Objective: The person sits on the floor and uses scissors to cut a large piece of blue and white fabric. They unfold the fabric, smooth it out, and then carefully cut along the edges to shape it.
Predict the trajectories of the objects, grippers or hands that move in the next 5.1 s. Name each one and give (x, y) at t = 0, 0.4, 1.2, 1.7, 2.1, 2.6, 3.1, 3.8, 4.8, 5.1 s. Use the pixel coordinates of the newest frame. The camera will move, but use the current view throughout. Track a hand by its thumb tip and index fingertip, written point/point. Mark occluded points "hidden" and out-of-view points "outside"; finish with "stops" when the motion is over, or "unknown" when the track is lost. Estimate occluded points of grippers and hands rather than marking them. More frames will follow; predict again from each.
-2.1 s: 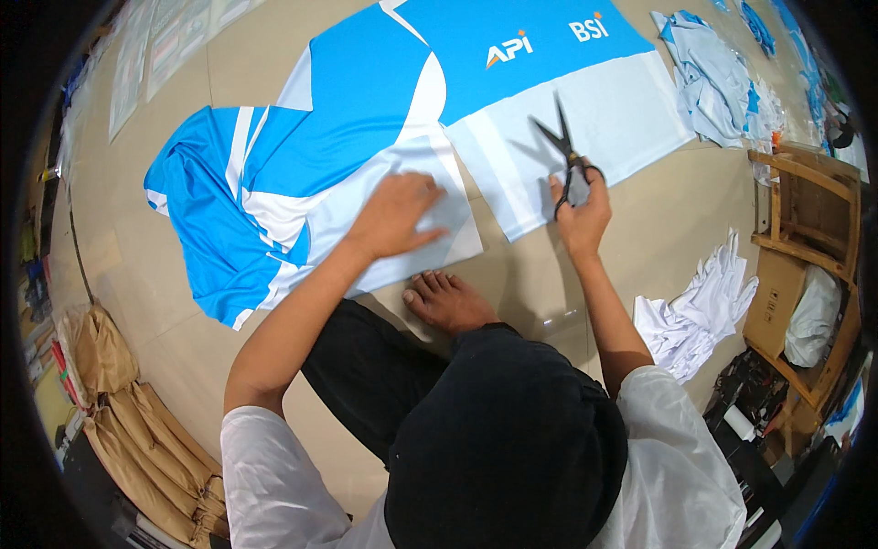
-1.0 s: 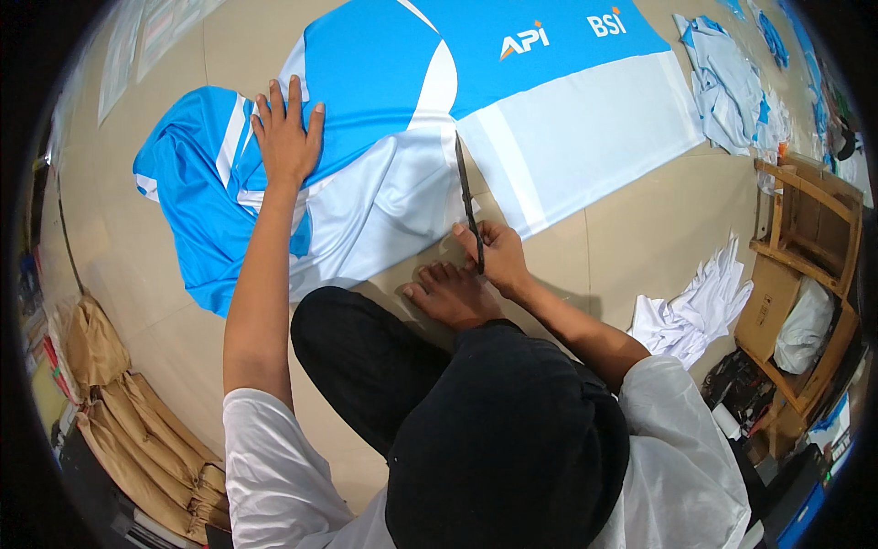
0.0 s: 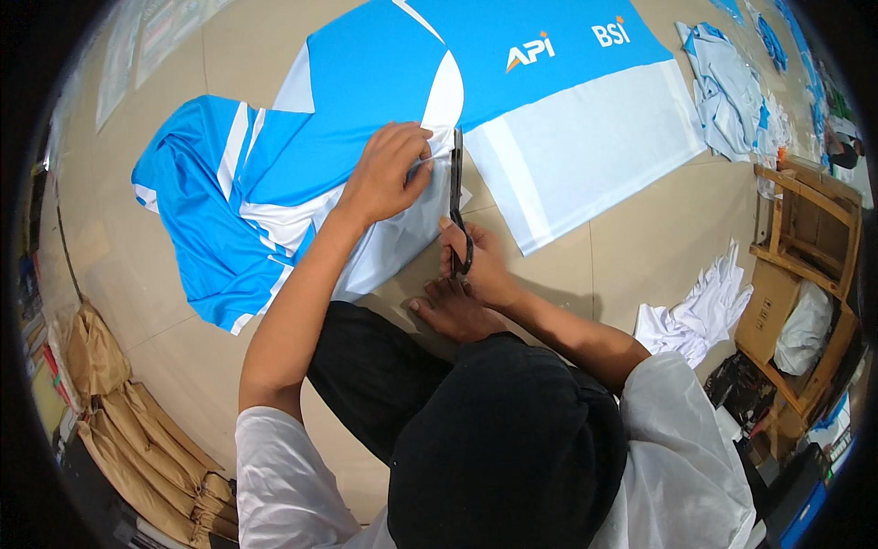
black scissors: (456, 206) (442, 185) (440, 173) (439, 172) (441, 173) (445, 177) (451, 178) (464, 164) stops
right hand: (445, 221)/(446, 248) (428, 197)/(424, 224) (422, 185)/(418, 212) (421, 184)/(418, 209) (423, 186)/(420, 210) (428, 191)/(428, 213) (434, 195)/(435, 216) (450, 186)/(456, 204) (456, 184)/(464, 201) (458, 184)/(467, 201)

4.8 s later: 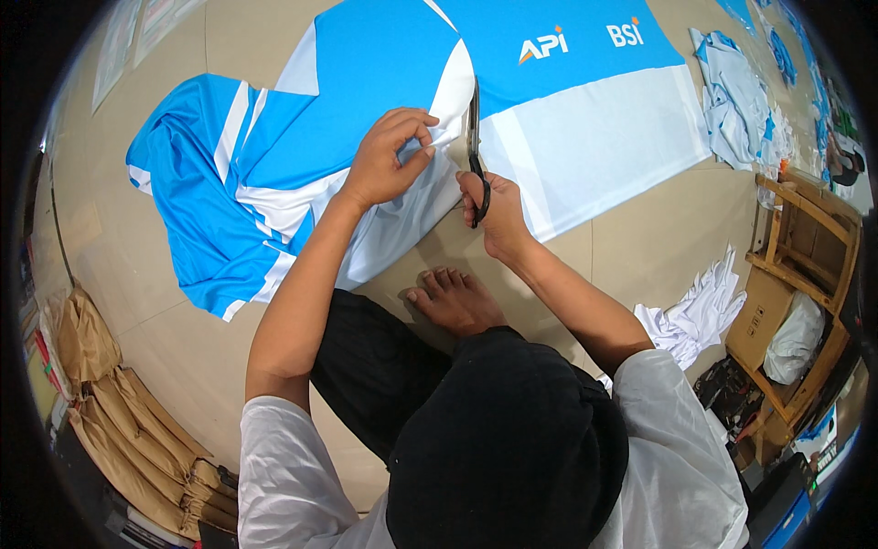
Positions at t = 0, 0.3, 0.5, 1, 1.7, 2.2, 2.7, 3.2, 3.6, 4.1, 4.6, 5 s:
black scissors: (475, 155) (475, 152) (480, 144) (483, 137) (495, 134) (494, 121) (496, 114) (496, 114) (497, 113) (495, 103) stops
right hand: (460, 175)/(468, 192) (463, 174)/(471, 192) (469, 167)/(474, 182) (473, 158)/(482, 174) (485, 158)/(495, 171) (490, 143)/(501, 158) (489, 137)/(501, 151) (492, 140)/(503, 149) (492, 140)/(502, 149) (491, 126)/(502, 138) stops

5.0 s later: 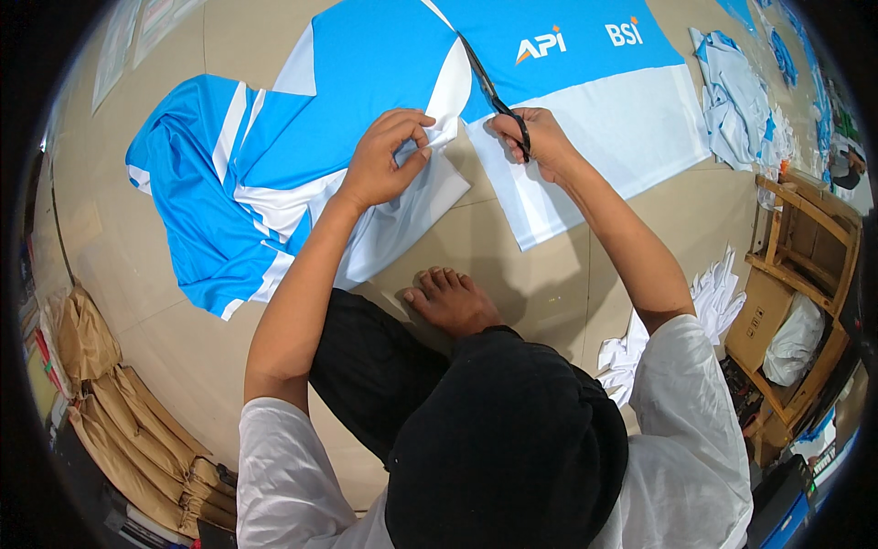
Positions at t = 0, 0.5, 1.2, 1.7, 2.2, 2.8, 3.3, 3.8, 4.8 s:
black scissors: (494, 97) (494, 93) (494, 86) (497, 85) (492, 71) (490, 62) (489, 56) (490, 54) (484, 41)
right hand: (491, 124)/(506, 133) (490, 117)/(507, 127) (491, 108)/(509, 119) (495, 110)/(511, 118) (491, 95)/(511, 102) (492, 87)/(511, 96) (490, 80)/(511, 88) (491, 76)/(510, 86) (482, 63)/(503, 72)

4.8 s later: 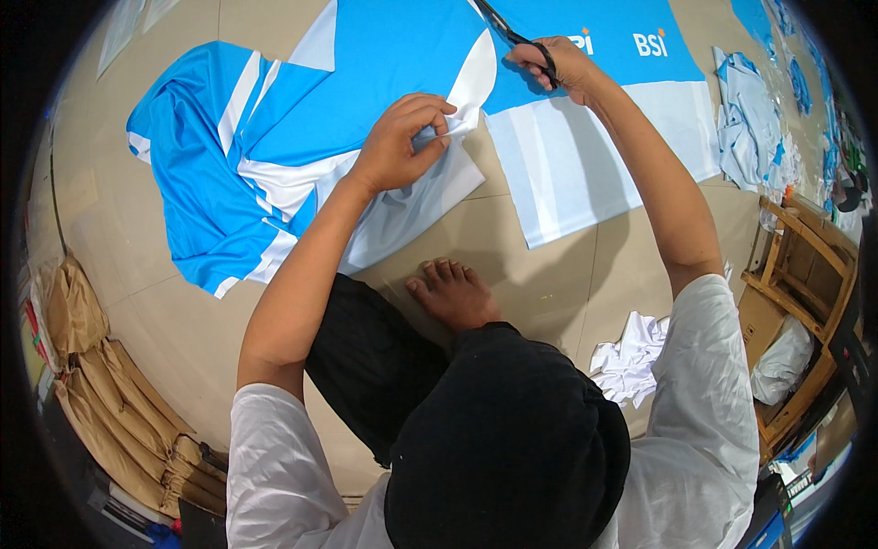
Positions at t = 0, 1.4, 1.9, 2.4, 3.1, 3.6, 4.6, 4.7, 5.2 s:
black scissors: (510, 34) (500, 19) (494, 11) (497, 8) (668, 148) (662, 125) (643, 70) (650, 71) (607, 153)
blue and white striped fabric piece: (310, 147) (311, 146) (307, 148) (307, 148) (219, 199) (227, 195) stops
left hand: (440, 139)/(437, 134) (440, 140)/(438, 133) (438, 140)/(435, 136) (442, 140)/(440, 134) (239, 165)/(224, 158) (555, 126)/(560, 84) (499, 156)/(488, 110) (504, 161)/(495, 115) (462, 190)/(439, 170)
right hand: (506, 57)/(526, 67) (495, 39)/(511, 50) (489, 28)/(506, 41) (479, 13)/(491, 26) (639, 153)/(657, 164) (636, 132)/(661, 149) (623, 83)/(653, 85) (628, 86)/(658, 87) (588, 172)/(598, 177)

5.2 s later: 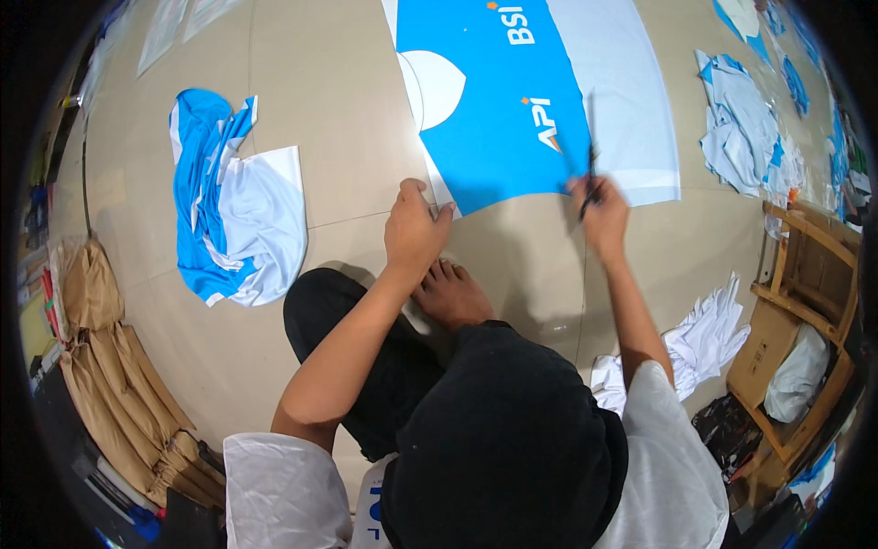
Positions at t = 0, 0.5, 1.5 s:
black scissors: (591, 162) (502, 284) (484, 257)
left hand: (446, 204)/(424, 185) (452, 203)/(440, 201) (454, 211)/(435, 203)
right hand: (573, 182)/(585, 188) (495, 302)/(504, 317) (478, 275)/(490, 291)

